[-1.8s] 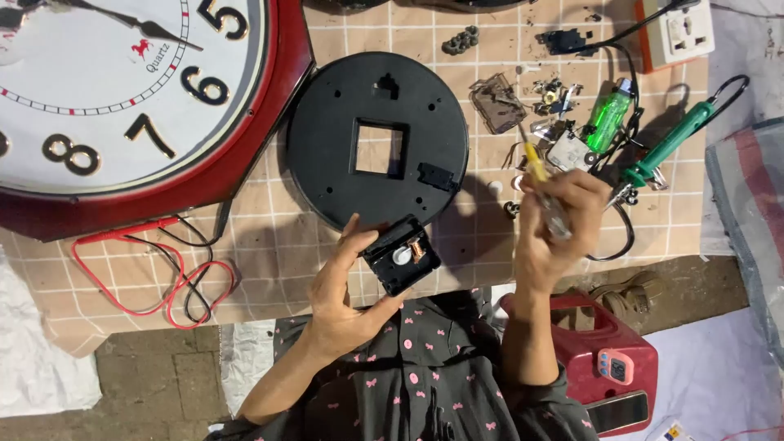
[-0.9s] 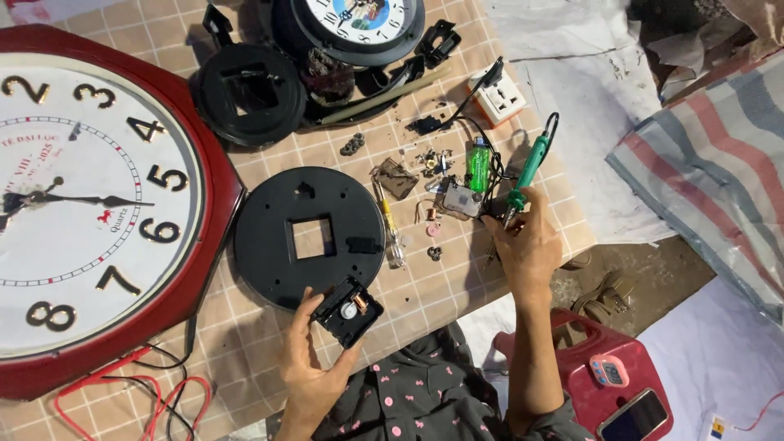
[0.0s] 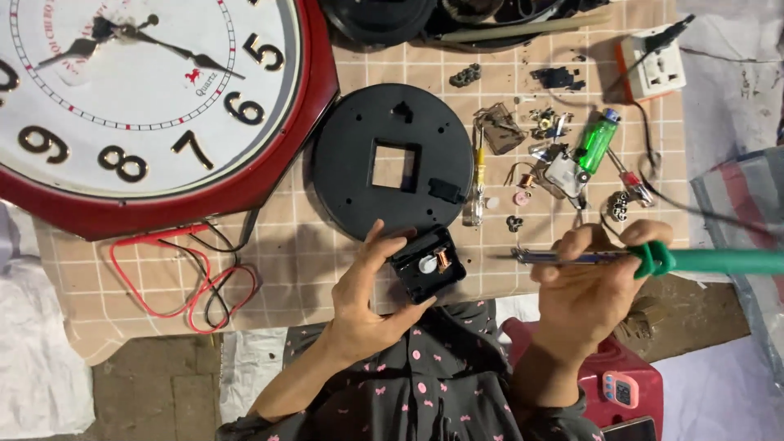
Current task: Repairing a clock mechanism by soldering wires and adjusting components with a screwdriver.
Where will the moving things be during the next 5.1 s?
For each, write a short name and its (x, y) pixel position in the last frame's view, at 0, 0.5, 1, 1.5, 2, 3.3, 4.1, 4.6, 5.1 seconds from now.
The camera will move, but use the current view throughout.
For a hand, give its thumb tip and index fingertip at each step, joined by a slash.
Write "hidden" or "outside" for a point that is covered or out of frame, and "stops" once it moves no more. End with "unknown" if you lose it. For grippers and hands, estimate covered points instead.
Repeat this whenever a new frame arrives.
green soldering iron: (662, 258) (622, 276) (622, 279) (620, 276) (616, 276) (616, 286) stops
right hand: (630, 261)/(629, 244) (583, 279)/(584, 258) (586, 280)/(584, 260) (582, 275)/(579, 257) (576, 276)/(574, 257) (573, 279)/(579, 263) (571, 278)/(579, 262) (579, 278)/(581, 263) (571, 278)/(580, 262)

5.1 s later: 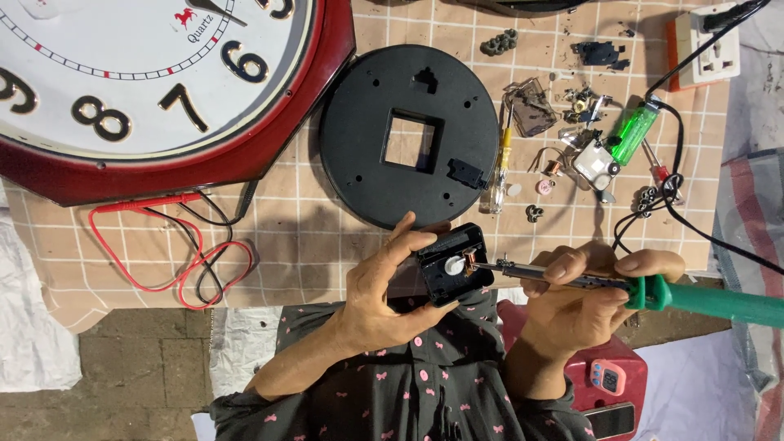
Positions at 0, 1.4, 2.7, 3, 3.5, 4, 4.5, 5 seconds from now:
green soldering iron: (657, 294) (656, 301) (621, 389) (614, 386) (603, 384) (592, 376) (605, 365) (618, 365)
right hand: (620, 292)/(626, 272) (616, 295)/(625, 284) (582, 350)/(511, 329) (580, 339)/(510, 325) (572, 343)/(508, 321) (565, 335)/(504, 311) (565, 324)/(502, 303) (585, 349)/(541, 297)

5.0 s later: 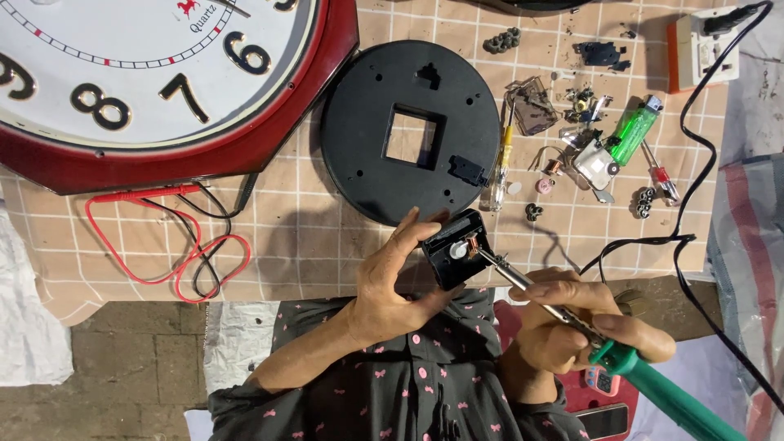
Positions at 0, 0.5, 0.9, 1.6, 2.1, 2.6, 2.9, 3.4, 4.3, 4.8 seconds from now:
black clock movement case: (457, 249) (459, 245) (461, 241) (471, 238) (462, 235) (461, 234) (450, 234) (445, 237) (462, 246) (465, 251)
green soldering iron: (621, 359) (685, 369) (723, 252) (675, 190) stops
small copper coil: (552, 165) (552, 165) (552, 165) (552, 165) (552, 165) (552, 165) (552, 165) (534, 196) (492, 266) (458, 267)
left hand: (462, 279)/(432, 227) (452, 274)/(433, 224) (467, 267)/(436, 217) (475, 263)/(450, 214) (466, 267)/(436, 211) (461, 265)/(433, 213) (455, 265)/(426, 212) (447, 266)/(418, 213) (451, 276)/(439, 224) (462, 285)/(449, 231)
right hand: (590, 340)/(545, 291) (651, 346)/(672, 335) (709, 241)/(756, 215) (670, 194)/(728, 183) (698, 219)/(709, 215) (599, 196)/(602, 191) (565, 178)/(569, 177) (560, 170)/(567, 170) (507, 248)/(503, 264) (470, 261)/(464, 267)

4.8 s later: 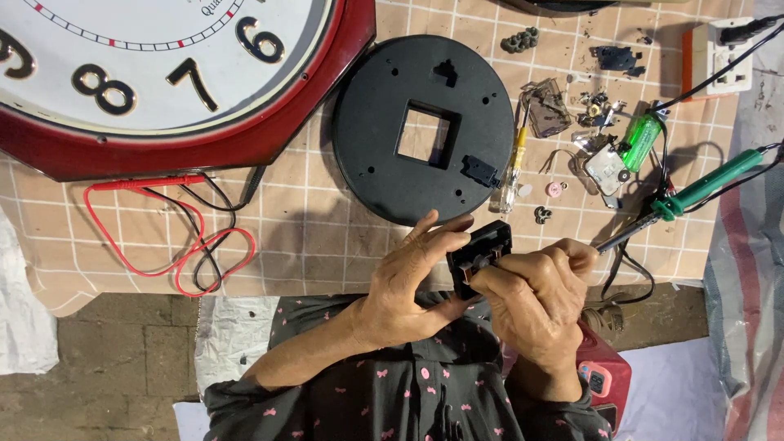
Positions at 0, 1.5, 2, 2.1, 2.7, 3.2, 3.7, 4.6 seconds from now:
black clock movement case: (479, 257) (483, 255) (414, 219) (407, 213) (418, 227) (431, 234) (425, 227) (438, 206)
small copper coil: (469, 273) (464, 265) (396, 233) (389, 226) (400, 240) (413, 249) (406, 239) (419, 218)
small flat black plastic plate: (479, 170) (479, 170) (479, 170) (479, 170) (481, 168) (524, 211) (554, 222) (581, 192)
left hand: (473, 291)/(464, 237) (477, 287)/(459, 234) (420, 254)/(386, 201) (416, 247)/(379, 192) (424, 258)/(392, 205) (434, 267)/(408, 214) (431, 255)/(400, 202) (445, 244)/(411, 183)
right hand: (486, 268)/(478, 274) (479, 310)/(476, 269) (654, 273)/(662, 262) (611, 256)/(622, 250) (502, 182)/(502, 180) (544, 212)/(535, 214) (557, 222)/(553, 223) (598, 211)/(607, 211)

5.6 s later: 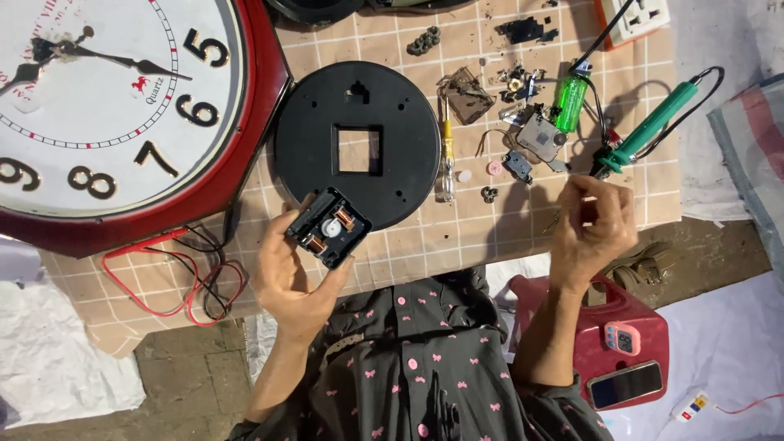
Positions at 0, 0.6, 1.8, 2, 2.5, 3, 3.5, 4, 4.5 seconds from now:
black clock movement case: (330, 228) (313, 253) (273, 235) (284, 235) (300, 225) (298, 225) (309, 223) (333, 209) (346, 217)
small copper coil: (314, 244) (300, 270) (260, 253) (271, 254) (288, 241) (284, 240) (295, 240) (317, 223) (329, 232)
small pink gear: (495, 168) (495, 168) (495, 168) (495, 168) (501, 196) (508, 233) (500, 221) (494, 199) (487, 176)
left hand: (352, 253)/(291, 213) (336, 277)/(273, 246) (305, 265)/(233, 231) (315, 265)/(245, 229) (328, 257)/(260, 215) (326, 253)/(259, 214) (335, 254)/(271, 211) (359, 241)/(298, 192) (362, 249)/(309, 199)
right hand: (578, 179)/(578, 177) (624, 234)/(620, 231) (516, 194)/(513, 190) (500, 178)/(503, 170) (495, 173)/(497, 170) (504, 231)/(506, 223) (511, 219)/(514, 216) (501, 172)/(502, 170) (512, 176)/(510, 173)

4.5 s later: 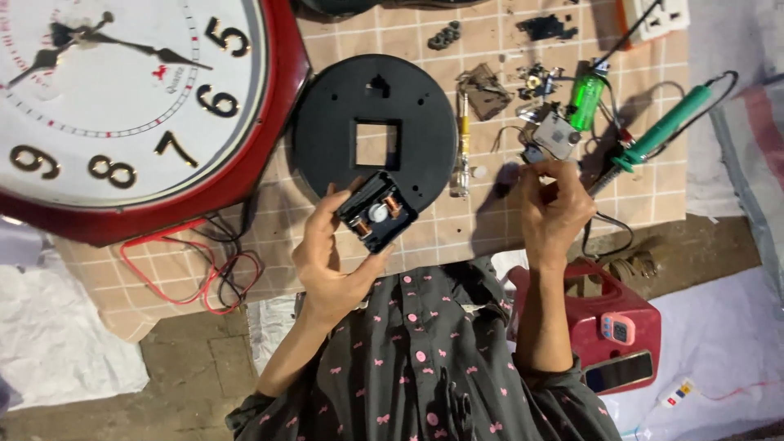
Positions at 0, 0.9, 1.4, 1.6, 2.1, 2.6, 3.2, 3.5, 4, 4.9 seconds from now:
black clock movement case: (377, 213) (377, 227) (378, 235) (381, 241) (387, 252) (393, 252) (402, 247) (408, 245) (409, 245) (404, 251)
small copper coil: (361, 228) (361, 240) (362, 252) (365, 257) (372, 268) (378, 268) (387, 262) (393, 261) (394, 262) (391, 268)
tiny dark metal part: hidden hidden hidden hidden hidden hidden hidden (528, 206) (474, 251) (424, 259)
left hand: (392, 244)/(343, 195) (392, 257)/(343, 209) (393, 261)/(349, 217) (392, 268)/(350, 225) (403, 277)/(361, 236) (408, 277)/(366, 233) (415, 272)/(377, 228) (418, 272)/(377, 229) (415, 269)/(381, 227) (419, 275)/(383, 233)
right hand: (532, 173)/(531, 171) (534, 163)/(531, 160) (522, 157)/(527, 157) (524, 166)/(529, 154) (513, 165)/(525, 156) (523, 164)/(531, 161) (534, 182)/(535, 179) (529, 206)/(538, 196) (483, 252)/(487, 258) (431, 256)/(438, 261)

